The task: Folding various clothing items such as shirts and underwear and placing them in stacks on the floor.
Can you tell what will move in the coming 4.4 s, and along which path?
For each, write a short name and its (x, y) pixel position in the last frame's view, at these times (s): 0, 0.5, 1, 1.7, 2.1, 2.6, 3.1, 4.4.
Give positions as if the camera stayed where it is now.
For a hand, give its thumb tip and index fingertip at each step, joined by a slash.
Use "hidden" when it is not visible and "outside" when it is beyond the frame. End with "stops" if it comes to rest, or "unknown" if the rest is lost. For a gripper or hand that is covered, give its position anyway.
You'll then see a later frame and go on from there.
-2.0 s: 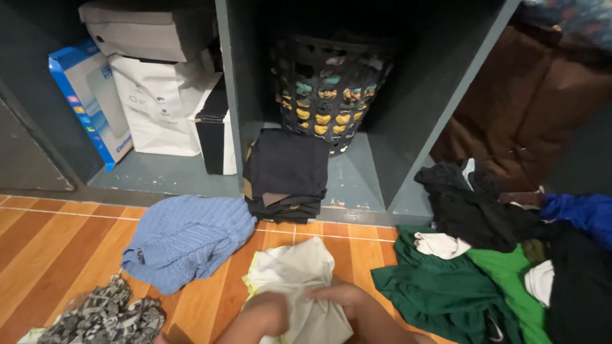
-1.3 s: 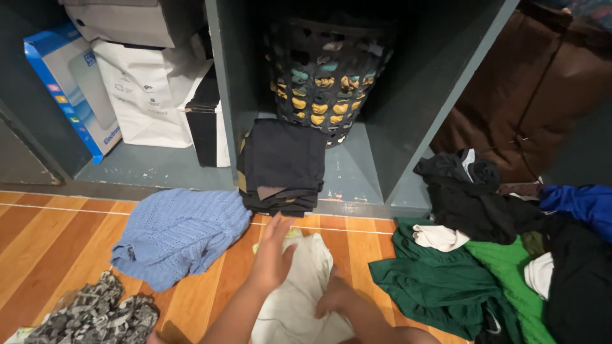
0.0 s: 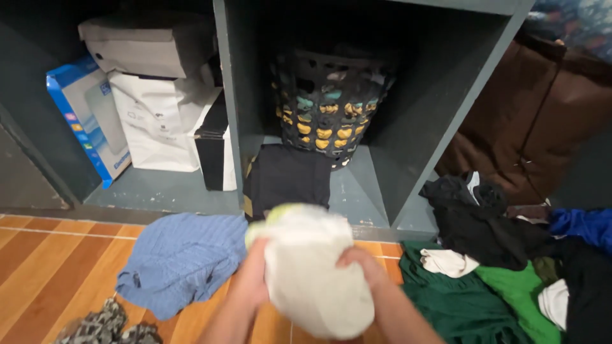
white garment with yellow trim: (308, 270) (290, 181) (288, 172) (287, 166) (296, 178) stops
dark green ruffled garment: (451, 304) (451, 304) (451, 304) (451, 304) (451, 304) (439, 312) (286, 261) (283, 295)
left hand: (271, 235)/(296, 232) (282, 182)/(266, 160) (296, 179)/(290, 158) (289, 182)/(286, 165) (322, 201)/(313, 178) (397, 304)/(396, 264) (323, 211)/(317, 209) (226, 266)/(246, 270)
right hand: (344, 263)/(328, 258) (307, 191)/(316, 184) (302, 179)/(310, 163) (291, 177)/(293, 163) (352, 222)/(357, 203) (412, 289)/(411, 268) (329, 306)/(325, 288) (335, 310)/(341, 299)

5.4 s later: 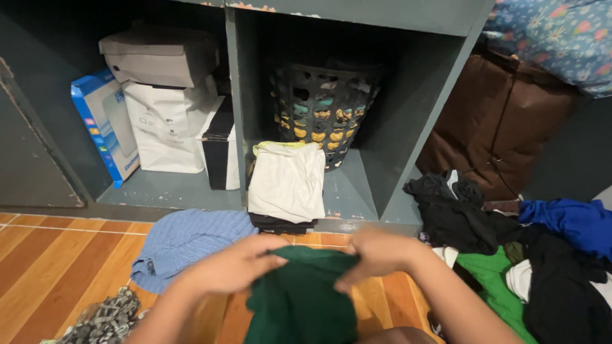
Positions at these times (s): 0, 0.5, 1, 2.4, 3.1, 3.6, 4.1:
dark green ruffled garment: (301, 294) (288, 270) (304, 261) (308, 241) (296, 298) (294, 285) (296, 234)
left hand: (284, 263)/(289, 261) (218, 241)/(217, 238) (236, 227)/(234, 232) (296, 209)/(301, 189) (274, 276)/(263, 248) (282, 309)/(285, 300) (271, 184)/(274, 178)
right hand: (341, 283)/(363, 269) (378, 231)/(380, 229) (382, 210)/(385, 207) (346, 220)/(343, 189) (318, 287)/(327, 259) outside/(303, 288) (333, 197)/(333, 183)

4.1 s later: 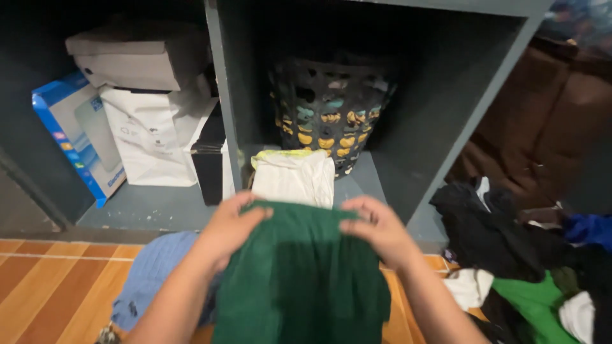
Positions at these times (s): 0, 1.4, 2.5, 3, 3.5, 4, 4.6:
dark green ruffled garment: (301, 275) (287, 195) stops
black underwear with light stitching: (486, 332) (486, 332) (289, 334) (295, 336) (270, 325) stops
left hand: (269, 215)/(273, 207) (363, 268)/(360, 248) (289, 300)/(278, 296) (286, 305)/(296, 306) (261, 287)/(267, 285) (227, 285)/(233, 285) (238, 295)/(240, 293)
right hand: (345, 227)/(344, 210) (369, 277)/(376, 260) (312, 309)/(312, 287) (312, 295)/(312, 279) (299, 320)/(300, 296) (300, 303)/(297, 298) (293, 309)/(305, 277)

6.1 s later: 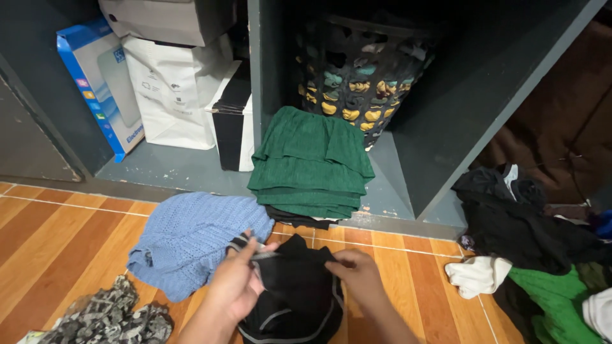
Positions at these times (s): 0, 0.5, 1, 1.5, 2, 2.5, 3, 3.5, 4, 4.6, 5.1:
black underwear with light stitching: (290, 290) (294, 288) (288, 285) (306, 296) (335, 312) (320, 279) (321, 329) (320, 264) (318, 288) (321, 329) (345, 312)
left hand: (251, 240)/(253, 232) (306, 266)/(296, 249) (274, 247)/(268, 229) (279, 248)/(269, 216) (301, 261)/(304, 250) (246, 228)/(258, 223) (232, 242)/(238, 259) (267, 242)/(225, 226) (223, 241)/(213, 234) (328, 257)/(306, 254) (323, 301)/(304, 238)
right hand: (335, 263)/(338, 258) (324, 268)/(313, 247) (336, 256)/(343, 252) (327, 258)/(318, 263) (336, 261)/(333, 260) (407, 249)/(412, 245) (420, 340)/(436, 334) (394, 289)/(397, 262) (428, 278)/(445, 273) (334, 261)/(335, 251) (364, 258)/(354, 217)

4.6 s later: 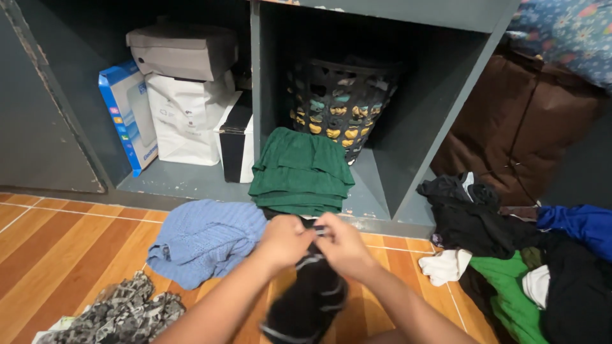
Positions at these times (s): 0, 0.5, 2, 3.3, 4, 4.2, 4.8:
black underwear with light stitching: (306, 290) (320, 261) (300, 299) (305, 164) stops
left hand: (311, 238)/(294, 238) (306, 262)/(292, 217) (272, 303)/(259, 292) (289, 148)/(291, 148) (310, 168)/(302, 148) (316, 170)/(302, 147) (387, 253)/(387, 239)
right hand: (316, 240)/(317, 232) (333, 223)/(325, 196) (318, 282)/(331, 285) (340, 150)/(338, 146) (308, 165)/(313, 147) (325, 173)/(331, 154) (468, 237)/(477, 240)

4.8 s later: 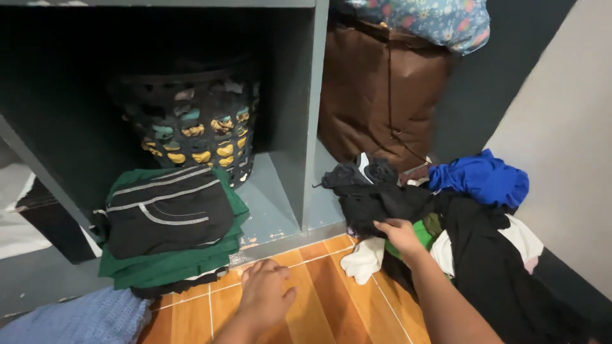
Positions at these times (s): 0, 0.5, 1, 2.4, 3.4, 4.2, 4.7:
plain black top: (381, 208) (253, 342) outside outside outside outside outside
left hand: (294, 292)/(290, 274) (243, 293)/(247, 278) outside/(21, 343) (18, 300)/(17, 272) outside outside outside
right hand: (375, 225)/(384, 224) (254, 298)/(266, 279) outside (222, 292)/(243, 269) outside (269, 335)/(272, 330) outside

